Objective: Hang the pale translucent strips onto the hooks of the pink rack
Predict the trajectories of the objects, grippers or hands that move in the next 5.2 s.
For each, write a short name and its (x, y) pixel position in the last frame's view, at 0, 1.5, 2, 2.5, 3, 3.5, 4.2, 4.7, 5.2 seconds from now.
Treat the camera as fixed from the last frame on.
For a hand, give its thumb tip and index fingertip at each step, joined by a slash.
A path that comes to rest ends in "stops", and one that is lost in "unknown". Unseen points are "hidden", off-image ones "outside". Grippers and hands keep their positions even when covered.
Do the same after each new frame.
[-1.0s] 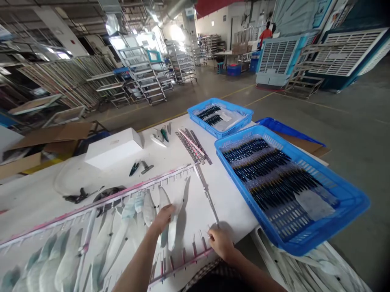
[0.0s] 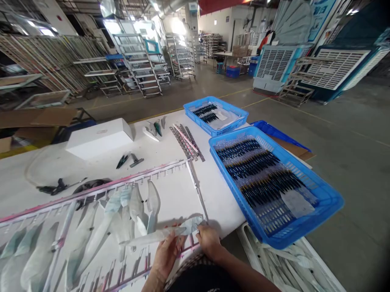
pale translucent strip: (166, 234) (186, 195) (188, 195) stops
pale translucent strip: (152, 204) (152, 204) (152, 204) (150, 204) (125, 231) (143, 236) (158, 211) (168, 199) (167, 200)
pink rack with hooks: (62, 238) (58, 249) stops
left hand: (175, 232)/(170, 225) (190, 190)/(187, 187) (192, 187)/(191, 182) (157, 206)/(151, 199) (144, 223)/(139, 220) (157, 228)/(152, 227) (168, 208)/(167, 209) (176, 197)/(174, 199) (174, 198)/(174, 200)
right hand: (199, 235)/(197, 231) (208, 220)/(201, 222) unknown

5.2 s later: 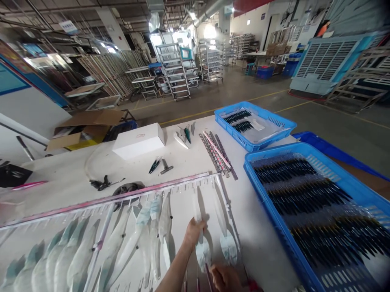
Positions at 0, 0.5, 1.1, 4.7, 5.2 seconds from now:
pale translucent strip: (165, 225) (165, 225) (165, 225) (161, 234) (131, 271)
left hand: (205, 223)/(204, 224) (206, 225)/(205, 226) (209, 226)/(207, 226) (166, 222)/(155, 210) outside/(125, 269)
right hand: (212, 268)/(210, 281) (213, 265)/(213, 277) (214, 263)/(214, 271) (190, 277)/(189, 290) (172, 272)/(167, 278)

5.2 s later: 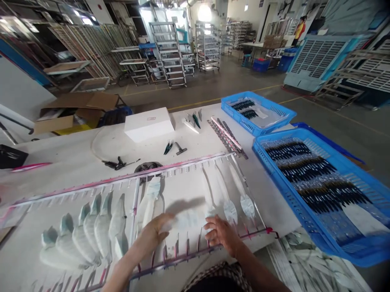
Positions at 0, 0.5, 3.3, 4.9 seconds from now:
pale translucent strip: (177, 221) (172, 240) (184, 205) (190, 204)
left hand: (170, 234)/(172, 219) (173, 229)/(175, 227) (192, 206)/(190, 205) (159, 204)/(149, 193)
right hand: (213, 217)/(206, 224) (185, 259)/(185, 264) (197, 242)/(198, 245) (200, 227)/(198, 237)

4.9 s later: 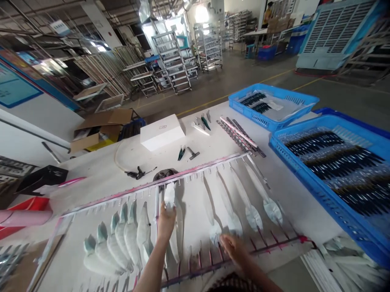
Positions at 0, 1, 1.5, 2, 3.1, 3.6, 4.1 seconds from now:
pale translucent strip: (167, 216) (158, 242) (166, 242) (179, 222) (190, 216) stops
pale translucent strip: (177, 227) (177, 227) (177, 227) (177, 227) (174, 222) (156, 260) (129, 249)
left hand: (179, 211)/(169, 201) (173, 237)/(171, 231) (179, 242)/(176, 236) (190, 225)/(189, 221) (183, 215)/(174, 201) (151, 267)/(163, 251) (141, 246)/(141, 236)
right hand: (222, 235)/(221, 245) (197, 257)/(198, 256) (197, 255)/(199, 253) (196, 259)/(198, 259) (200, 242)/(198, 251) (175, 258)/(174, 260) (179, 260)/(177, 267)

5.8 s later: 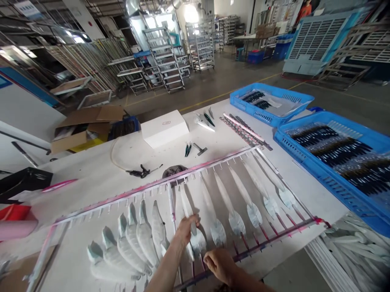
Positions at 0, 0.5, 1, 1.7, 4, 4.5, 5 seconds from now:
pale translucent strip: (181, 213) (181, 213) (181, 213) (181, 213) (121, 261) (133, 265) (150, 241)
left hand: (199, 218)/(197, 217) (199, 217)/(198, 220) (198, 219)/(197, 220) (198, 219)/(197, 220) (131, 260)/(137, 250) (141, 267)/(147, 259) (153, 249)/(158, 247)
right hand: (205, 258)/(207, 266) (205, 259)/(208, 268) (205, 258)/(210, 266) (205, 257)/(210, 267) (166, 279)/(167, 283) (169, 275)/(171, 274) (166, 278)/(170, 275)

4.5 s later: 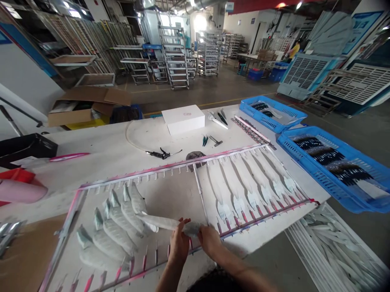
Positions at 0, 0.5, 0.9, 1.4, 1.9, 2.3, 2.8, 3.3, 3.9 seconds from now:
pale translucent strip: (169, 224) (181, 207) (191, 201) stops
pale translucent strip: (140, 205) (140, 205) (140, 205) (144, 203) (137, 215) (123, 226) (146, 225) (148, 221) (172, 208)
left hand: (184, 221)/(182, 219) (191, 209)/(191, 211) (196, 201)/(196, 208) (158, 201)/(152, 193) (141, 209)/(144, 209) (144, 223)/(142, 216) (159, 225)/(158, 220) (164, 220)/(163, 216) (178, 206)/(177, 207)
right hand: (201, 234)/(200, 235) (197, 236)/(198, 236) (207, 227)/(199, 232) (206, 224)/(199, 230) (176, 247)/(180, 244) (180, 243)/(179, 245) (178, 240)/(178, 242) unknown

